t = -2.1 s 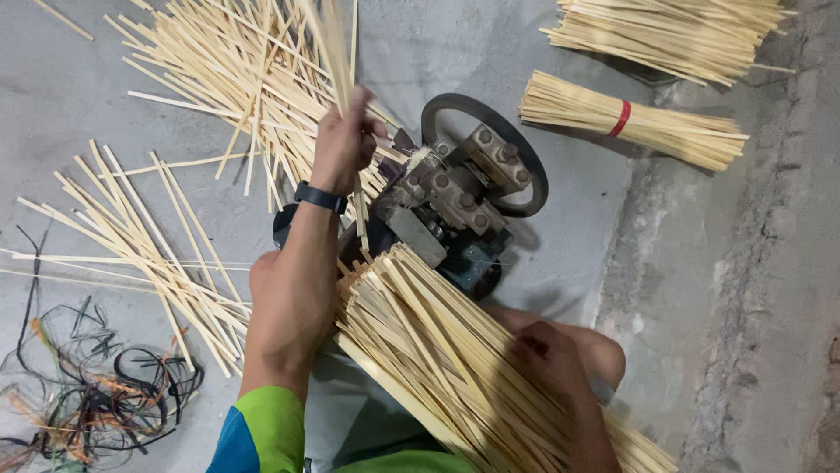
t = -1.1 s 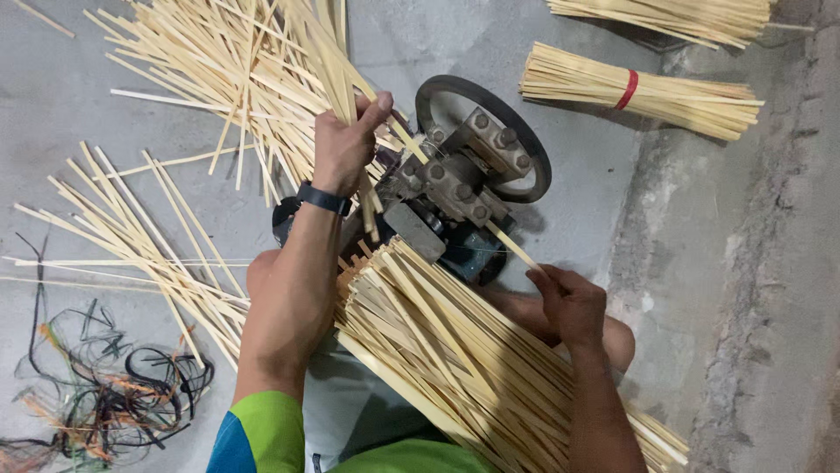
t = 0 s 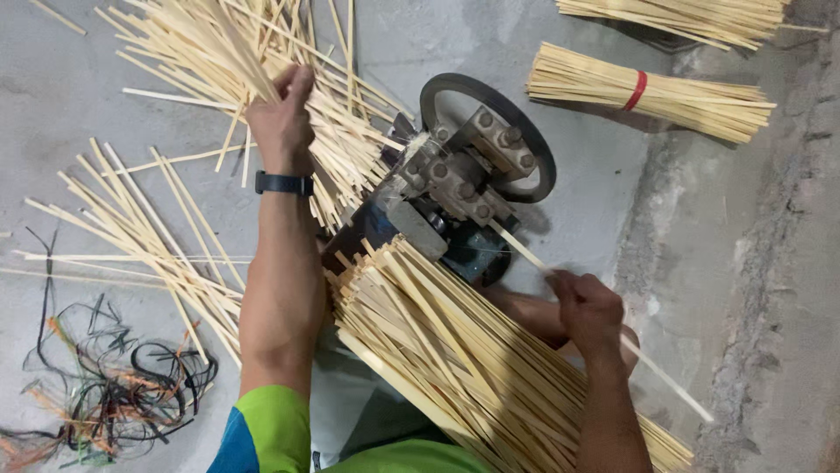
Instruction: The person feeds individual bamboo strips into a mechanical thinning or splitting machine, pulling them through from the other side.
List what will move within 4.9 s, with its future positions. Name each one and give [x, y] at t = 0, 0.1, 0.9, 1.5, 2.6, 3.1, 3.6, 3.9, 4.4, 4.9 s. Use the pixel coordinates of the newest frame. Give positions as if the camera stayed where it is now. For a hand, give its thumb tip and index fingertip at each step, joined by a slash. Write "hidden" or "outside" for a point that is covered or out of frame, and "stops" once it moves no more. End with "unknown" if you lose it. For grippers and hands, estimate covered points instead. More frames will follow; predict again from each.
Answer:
bunch of thin bamboo strips: [273, 99] [287, 101] [290, 95] [291, 96] [283, 102] [282, 98] [278, 101] [293, 100] [334, 104] [362, 148]
flat bamboo strip: [571, 289] [548, 272] [307, 87] hidden hidden hidden hidden hidden hidden hidden
flat bamboo strip: hidden hidden hidden [639, 356] [316, 85] [308, 78] hidden hidden hidden hidden
flat bamboo strip: hidden hidden hidden hidden hidden hidden [619, 339] [554, 277] [369, 81] hidden
left hand: [308, 65]/[296, 63] [322, 78]/[318, 81] [286, 60]/[308, 52] [320, 62]/[319, 105] [292, 61]/[311, 62] [290, 58]/[315, 67] [280, 61]/[307, 78] [334, 75]/[315, 100] [380, 88]/[385, 98] [410, 145]/[429, 152]
right hand: [554, 278]/[561, 277] [544, 276]/[549, 269] [538, 340]/[534, 337] [579, 303]/[581, 301] [519, 349]/[520, 321] [530, 369]/[530, 359] [592, 321]/[597, 313] [547, 277]/[554, 273] [537, 270]/[539, 265] [579, 219]/[599, 167]

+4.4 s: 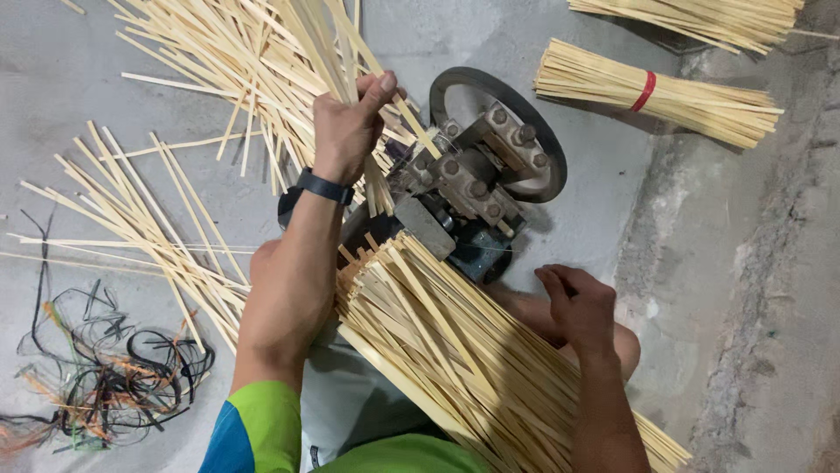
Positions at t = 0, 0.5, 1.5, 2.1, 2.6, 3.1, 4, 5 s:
bunch of thin bamboo strips: [341, 95] [372, 143] [307, 98] [325, 100] [326, 102] [325, 101] [335, 106] [269, 94]
flat bamboo strip: hidden hidden hidden hidden hidden [641, 365] [361, 73] hidden
left hand: [389, 80]/[394, 90] [421, 141]/[441, 149] [339, 73]/[350, 92] [362, 81]/[364, 98] [357, 80]/[356, 92] [357, 73]/[360, 109] [378, 85]/[382, 91] [281, 53]/[302, 64]
right hand: [542, 270]/[544, 265] [592, 222]/[613, 169] [596, 300]/[593, 298] [533, 329]/[532, 318] [529, 342]/[523, 328] [618, 349]/[614, 334] [534, 328]/[535, 315] [617, 350]/[614, 339]

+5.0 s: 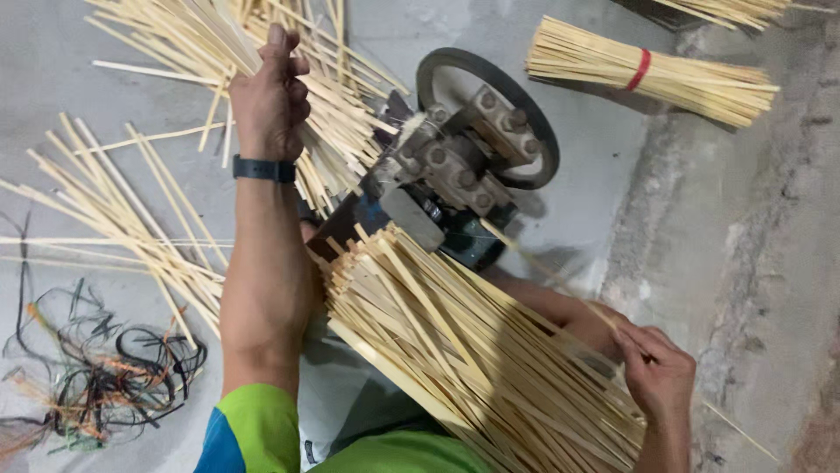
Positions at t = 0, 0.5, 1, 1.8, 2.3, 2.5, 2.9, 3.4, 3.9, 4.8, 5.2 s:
bunch of thin bamboo strips: [262, 76] [331, 94] [328, 88] [267, 80] [342, 87] [309, 77] [268, 76] [279, 72] [318, 81] [257, 82] [299, 85]
flat bamboo strip: [630, 339] [515, 232] [364, 63] hidden hidden hidden hidden hidden hidden hidden hidden
flat bamboo strip: hidden hidden hidden [589, 298] [371, 63] [350, 63] [291, 72] hidden hidden hidden hidden
flat bamboo strip: hidden hidden hidden hidden hidden hidden hidden [625, 325] [459, 170] hidden hidden
flat bamboo strip: hidden hidden hidden hidden hidden hidden hidden hidden hidden [619, 329] [543, 254]
left hand: [273, 33]/[296, 45] [376, 82]/[375, 89] [371, 67]/[377, 69] [311, 44]/[282, 36] [381, 66]/[390, 65] [337, 47]/[350, 49] [263, 32]/[299, 29] [282, 31]/[312, 38] [350, 52]/[364, 75] [266, 35]/[283, 52] [338, 57]/[341, 77]
right hand: [619, 336]/[615, 325] [561, 283]/[570, 267] [537, 317]/[540, 308] [567, 284]/[577, 273] [552, 309]/[552, 292] [540, 330]/[543, 324] [564, 330]/[567, 320] [633, 333]/[634, 331] [565, 285]/[573, 281] [613, 322]/[614, 315] [560, 275]/[568, 264]

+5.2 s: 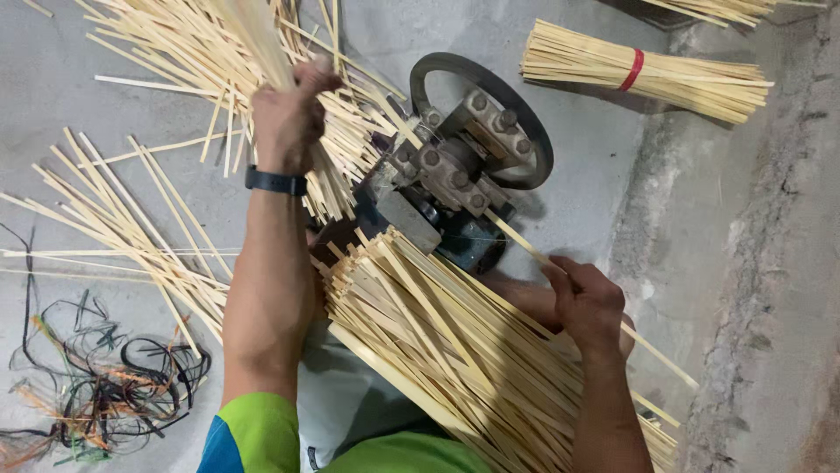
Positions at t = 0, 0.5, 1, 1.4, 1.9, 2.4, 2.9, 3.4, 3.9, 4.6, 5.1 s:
bunch of thin bamboo strips: [282, 89] [317, 95] [257, 78] [235, 89] [306, 90] [311, 89] [248, 76] [297, 86] [325, 92] [251, 82] [88, 141]
flat bamboo strip: [532, 250] [354, 68] [284, 72] hidden hidden hidden hidden hidden hidden hidden hidden
flat bamboo strip: hidden hidden hidden [611, 321] [493, 219] [351, 68] [278, 72] hidden hidden hidden hidden
flat bamboo strip: hidden hidden hidden hidden hidden hidden [616, 336] [567, 281] [363, 78] [284, 68] hidden
left hand: [321, 60]/[324, 80] [353, 66]/[360, 76] [255, 40]/[283, 28] [245, 42]/[261, 58] [352, 75]/[346, 82] [338, 54]/[351, 66] [248, 40]/[281, 39] [340, 62]/[336, 73] [366, 66]/[371, 79] [261, 37]/[279, 50] [111, 130]/[120, 145]
right hand: [550, 269]/[557, 258] [528, 323]/[531, 308] [544, 335]/[546, 329] [613, 323]/[613, 324] [555, 277]/[566, 278] [525, 334]/[525, 322] [616, 338]/[614, 337] [567, 286]/[574, 277] [546, 318]/[544, 301] [531, 353]/[532, 343] [571, 339]/[573, 333]

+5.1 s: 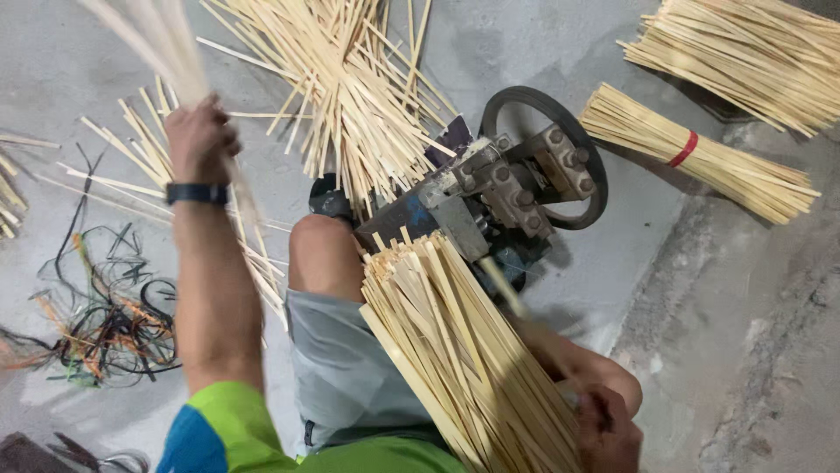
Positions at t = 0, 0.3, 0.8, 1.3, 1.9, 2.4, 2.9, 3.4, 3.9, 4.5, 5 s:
bunch of thin bamboo strips: [194, 105] [179, 200] hidden hidden hidden hidden hidden hidden hidden hidden hidden
flat bamboo strip: [577, 394] [620, 382] [538, 258] [442, 70] [387, 65] hidden hidden hidden hidden hidden hidden
short bamboo fragment: hidden hidden hidden hidden [448, 149] [453, 159] [423, 96] hidden hidden hidden hidden
flat bamboo strip: hidden hidden hidden hidden hidden hidden hidden [583, 378] [604, 347] [467, 161] [450, 28]
left hand: [215, 100]/[219, 115] [213, 191]/[146, 191] [420, 107]/[411, 87] [451, 78]/[456, 65] [371, 45]/[391, 49] [445, 132]/[446, 144] [398, 85]/[417, 85] [447, 130]/[459, 121] [519, 261]/[539, 244] [449, 97]/[452, 105] [442, 64]/[458, 49]
right hand: [584, 395]/[588, 389] [617, 372]/[627, 362] [570, 309]/[578, 296] [552, 365]/[552, 350] [548, 374]/[551, 371] [548, 385]/[552, 381] [543, 376]/[548, 370] [597, 391]/[599, 379] [600, 344]/[603, 344] [561, 312]/[565, 310] [553, 347]/[564, 336]

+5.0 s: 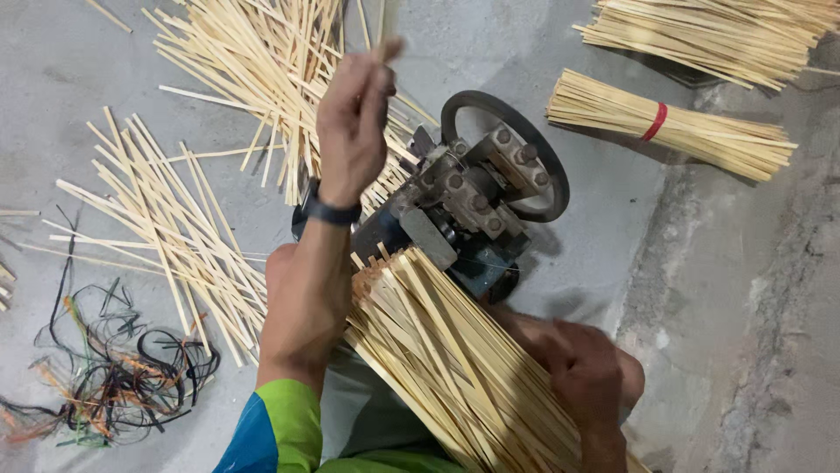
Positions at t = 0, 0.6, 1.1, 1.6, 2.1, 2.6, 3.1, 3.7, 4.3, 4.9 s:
flat bamboo strip: hidden [641, 360] [594, 315] [371, 100] [343, 82] [311, 80] [355, 101] [363, 105] [319, 89] [359, 100]
flat bamboo strip: hidden hidden hidden hidden hidden hidden [609, 343] [387, 80] [335, 89] hidden
flat bamboo strip: hidden hidden hidden hidden hidden hidden hidden hidden [630, 367] [507, 238]
left hand: [387, 75]/[400, 58] [410, 98]/[408, 96] [404, 102]/[401, 106] [415, 113]/[403, 116] [352, 69]/[351, 64] [314, 58]/[323, 50] [395, 88]/[396, 100] [404, 96]/[406, 88] [318, 66]/[345, 64] [410, 100]/[410, 99]
right hand: [546, 334]/[556, 321] [620, 337]/[623, 336] [562, 300]/[572, 298] [550, 341]/[547, 324] [534, 363]/[536, 349] [564, 376]/[561, 356] [571, 310]/[580, 301] [546, 342]/[543, 329] [622, 362]/[623, 355] [563, 300]/[567, 289]

